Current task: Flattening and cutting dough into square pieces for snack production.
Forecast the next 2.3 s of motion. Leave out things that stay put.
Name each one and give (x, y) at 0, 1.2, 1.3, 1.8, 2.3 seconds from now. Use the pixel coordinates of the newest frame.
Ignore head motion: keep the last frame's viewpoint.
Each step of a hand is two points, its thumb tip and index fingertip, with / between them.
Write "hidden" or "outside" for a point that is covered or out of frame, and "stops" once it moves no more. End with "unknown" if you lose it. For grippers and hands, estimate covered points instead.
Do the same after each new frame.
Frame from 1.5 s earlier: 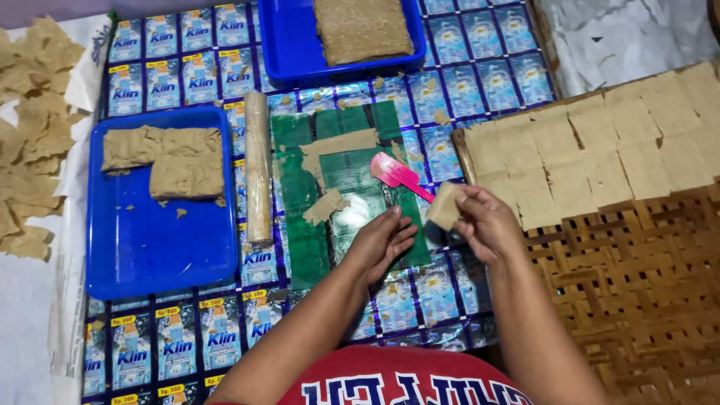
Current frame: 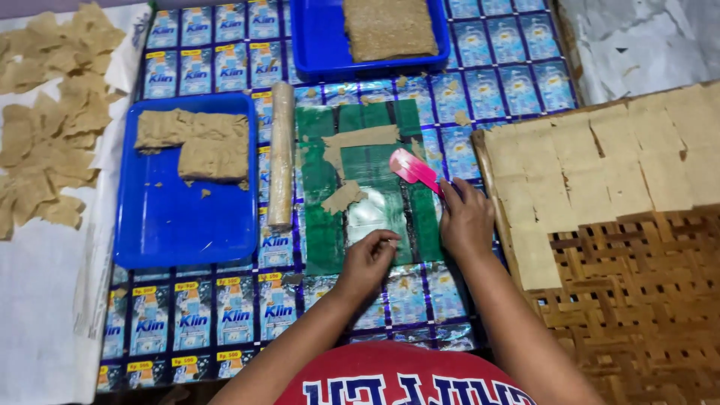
pink spatula: (417, 172) (365, 145) (374, 137) (404, 125) (390, 110)
left hand: (395, 248)/(401, 238) (346, 231)/(328, 205) (342, 228)/(327, 204) (343, 148)/(331, 124) (345, 145)/(347, 136)
right hand: (447, 208)/(442, 185) (386, 159)/(393, 159) (396, 155)/(401, 154) (422, 150)/(419, 146) (420, 132)/(412, 124)

